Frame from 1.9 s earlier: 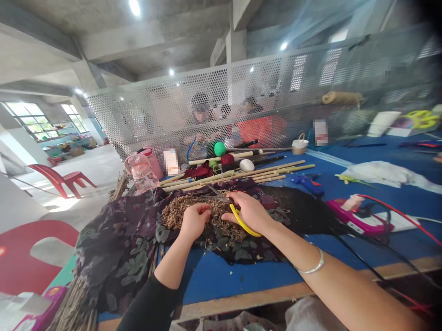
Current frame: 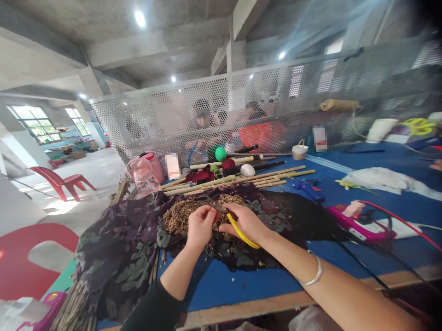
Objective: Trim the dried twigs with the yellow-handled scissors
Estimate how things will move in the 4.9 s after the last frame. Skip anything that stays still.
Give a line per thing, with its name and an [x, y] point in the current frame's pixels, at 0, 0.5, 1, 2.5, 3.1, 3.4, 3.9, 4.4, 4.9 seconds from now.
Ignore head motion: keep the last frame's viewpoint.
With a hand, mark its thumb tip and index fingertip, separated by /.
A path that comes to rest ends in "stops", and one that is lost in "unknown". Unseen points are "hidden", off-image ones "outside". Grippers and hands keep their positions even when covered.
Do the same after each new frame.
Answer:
yellow-handled scissors: [230, 218] [229, 218] [229, 217] [234, 211] [230, 215] [231, 212] [231, 210] [235, 209] [241, 204]
small dried twig piece: hidden hidden hidden hidden hidden hidden [214, 201] [222, 204] [226, 205]
left hand: [217, 208]/[218, 212] [217, 209]/[220, 211] [214, 207]/[217, 213] [215, 252]/[205, 251] [204, 246]/[206, 248] [207, 217]/[206, 220] [215, 198]/[213, 198] [222, 205]/[216, 201] [223, 208]/[224, 207]
right hand: [220, 228]/[220, 209] [218, 232]/[219, 211] [220, 227]/[222, 212] [225, 217]/[227, 200] [222, 222]/[223, 205] [224, 218]/[225, 202] [225, 213]/[224, 203] [225, 213]/[222, 206] [230, 209]/[228, 201]

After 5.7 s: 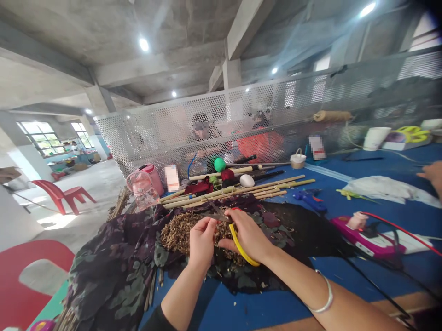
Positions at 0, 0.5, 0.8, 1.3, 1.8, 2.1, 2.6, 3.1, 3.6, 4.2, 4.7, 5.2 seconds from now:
left hand: [216, 218]/[220, 221] [217, 222]/[221, 222] [216, 223]/[221, 223] [217, 224]/[221, 226] [216, 224]/[220, 230] [214, 221]/[217, 227] [215, 223]/[218, 222] [215, 223]/[219, 225] [215, 224]/[220, 228] stops
right hand: [222, 239]/[225, 215] [220, 248]/[223, 219] [220, 248]/[222, 220] [220, 251]/[221, 221] [220, 247]/[220, 221] [221, 242]/[223, 224] [220, 248]/[222, 220] [220, 246]/[221, 221] [222, 247]/[220, 223] [220, 250]/[220, 222] [220, 249]/[222, 226] [222, 242]/[224, 226]

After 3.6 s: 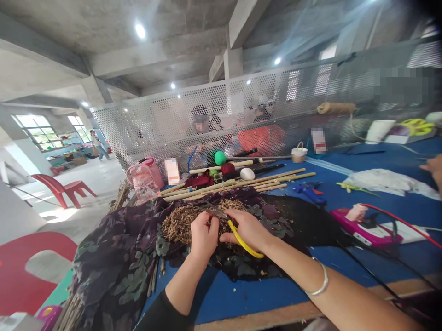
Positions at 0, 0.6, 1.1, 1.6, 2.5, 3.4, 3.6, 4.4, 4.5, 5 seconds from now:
yellow-handled scissors: [230, 222] [230, 223] [230, 224] [230, 222] [230, 223] [257, 200] [256, 201] [237, 214] [236, 216] [226, 220]
left hand: [216, 216]/[220, 219] [216, 216]/[221, 220] [215, 216]/[220, 222] [215, 214]/[219, 221] [214, 216]/[219, 224] [218, 252]/[219, 253] [217, 265]/[222, 262] [216, 213]/[216, 222] [212, 210]/[212, 219] [211, 210]/[211, 212]
right hand: [222, 238]/[221, 215] [220, 240]/[221, 213] [221, 240]/[222, 218] [222, 233]/[225, 218] [221, 236]/[222, 215] [243, 200]/[245, 193] [243, 200]/[245, 193] [228, 220]/[229, 204] [226, 223]/[226, 206] [219, 234]/[220, 209]

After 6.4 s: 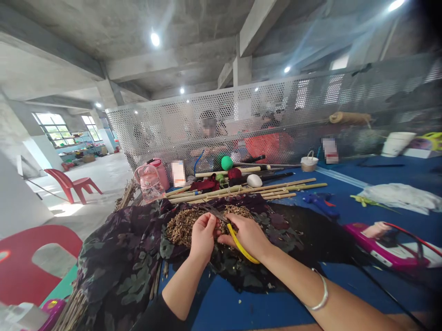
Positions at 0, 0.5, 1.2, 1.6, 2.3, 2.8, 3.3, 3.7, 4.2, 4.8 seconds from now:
yellow-handled scissors: [230, 227] [230, 227] [231, 228] [234, 224] [242, 217] [236, 220] [231, 224] [230, 227] stops
left hand: [218, 214]/[218, 220] [220, 216]/[219, 216] [217, 216]/[219, 220] [210, 227]/[214, 224] [228, 236]/[231, 236] [215, 215]/[215, 216] [220, 216]/[220, 220] [220, 216]/[221, 216] [218, 217]/[221, 220] [217, 217]/[220, 221]
right hand: [221, 236]/[223, 220] [220, 243]/[224, 217] [221, 236]/[223, 222] [227, 235]/[226, 215] [231, 222]/[233, 209] [227, 228]/[228, 211] [220, 238]/[223, 212] [219, 242]/[223, 214] [218, 242]/[221, 218] [219, 242]/[221, 218]

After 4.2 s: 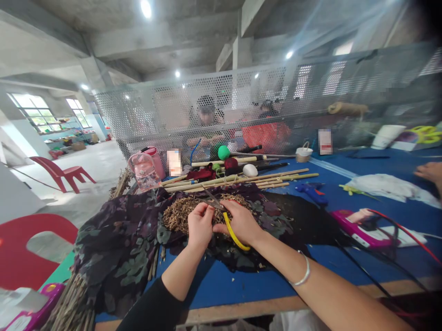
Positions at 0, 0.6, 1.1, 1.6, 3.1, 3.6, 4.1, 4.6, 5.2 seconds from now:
yellow-handled scissors: [225, 215] [225, 216] [226, 215] [225, 215] [249, 195] [253, 195] [250, 195] [248, 195] [243, 198]
left hand: [214, 205]/[217, 208] [213, 205]/[216, 208] [214, 205]/[216, 208] [212, 205]/[214, 208] [206, 209]/[207, 208] [209, 209]/[210, 211] [196, 210]/[201, 198] [205, 232]/[208, 232] [213, 208]/[209, 209]
right hand: [213, 228]/[217, 205] [214, 228]/[217, 206] [215, 230]/[218, 206] [215, 225]/[219, 209] [237, 196]/[240, 186] [242, 191]/[243, 189] [239, 193]/[241, 189] [237, 194]/[239, 189] [233, 200]/[237, 190]

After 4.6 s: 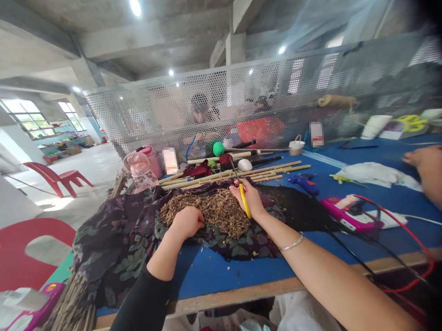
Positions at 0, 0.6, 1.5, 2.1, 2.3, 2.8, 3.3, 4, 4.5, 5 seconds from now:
yellow-handled scissors: [242, 188] [237, 191] [223, 206] [223, 207] [229, 200] [243, 188] [247, 186] [242, 188] [231, 197] [232, 196]
left hand: [202, 225]/[205, 225] [208, 202]/[205, 203] [205, 198]/[196, 196] [206, 200]/[196, 199] [204, 198]/[198, 200] [204, 212]/[207, 211] [198, 205]/[203, 200] [196, 198]/[195, 193] [200, 197]/[197, 191] [197, 194]/[195, 195]
right hand: [231, 188]/[234, 183] [227, 193]/[232, 184] [215, 219]/[215, 198] [216, 216]/[218, 206] [221, 209]/[221, 194] [231, 191]/[232, 180] [234, 186]/[235, 178] [231, 189]/[232, 181] [222, 199]/[223, 189] [224, 198]/[225, 189]

